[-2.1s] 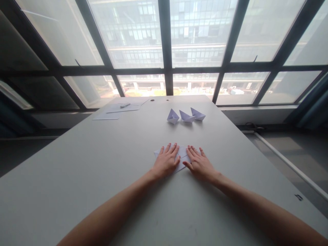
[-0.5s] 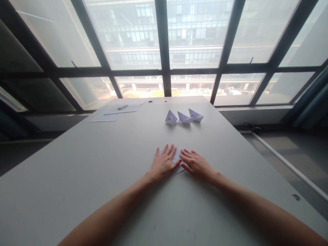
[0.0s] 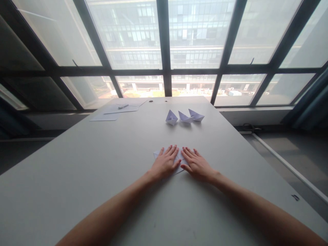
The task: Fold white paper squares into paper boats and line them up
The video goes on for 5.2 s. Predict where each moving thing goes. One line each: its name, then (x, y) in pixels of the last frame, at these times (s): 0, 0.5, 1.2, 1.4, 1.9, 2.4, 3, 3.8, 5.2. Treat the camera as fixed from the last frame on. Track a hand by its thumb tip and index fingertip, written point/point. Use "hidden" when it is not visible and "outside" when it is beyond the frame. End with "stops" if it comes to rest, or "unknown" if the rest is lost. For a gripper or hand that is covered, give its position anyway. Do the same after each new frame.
left hand: (181, 161)/(180, 149) (180, 160)/(180, 149) (179, 158)/(174, 147) (179, 158)/(173, 146) (178, 158)/(177, 148) (178, 159)/(180, 150) (181, 160)/(182, 150) (178, 158)/(178, 148) (172, 152)/(167, 142)
right hand: (181, 166)/(181, 151) (191, 156)/(186, 146) (183, 165)/(177, 158) (183, 165)/(177, 158) (187, 162)/(178, 158) (187, 162)/(180, 160) (184, 163)/(178, 157) (190, 159)/(187, 152) (189, 158)/(184, 154)

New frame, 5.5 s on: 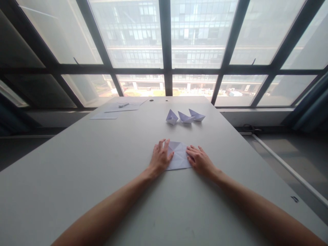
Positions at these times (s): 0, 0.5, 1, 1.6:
white folded paper sheet: (178, 156) (184, 156) (185, 159) (185, 159)
left hand: (172, 151)/(170, 140) (182, 161)/(187, 159) (181, 162)/(187, 163) (178, 158)/(183, 150)
right hand: (189, 157)/(184, 152) (188, 157)/(184, 152) (189, 156)/(187, 158) (187, 158)/(184, 154)

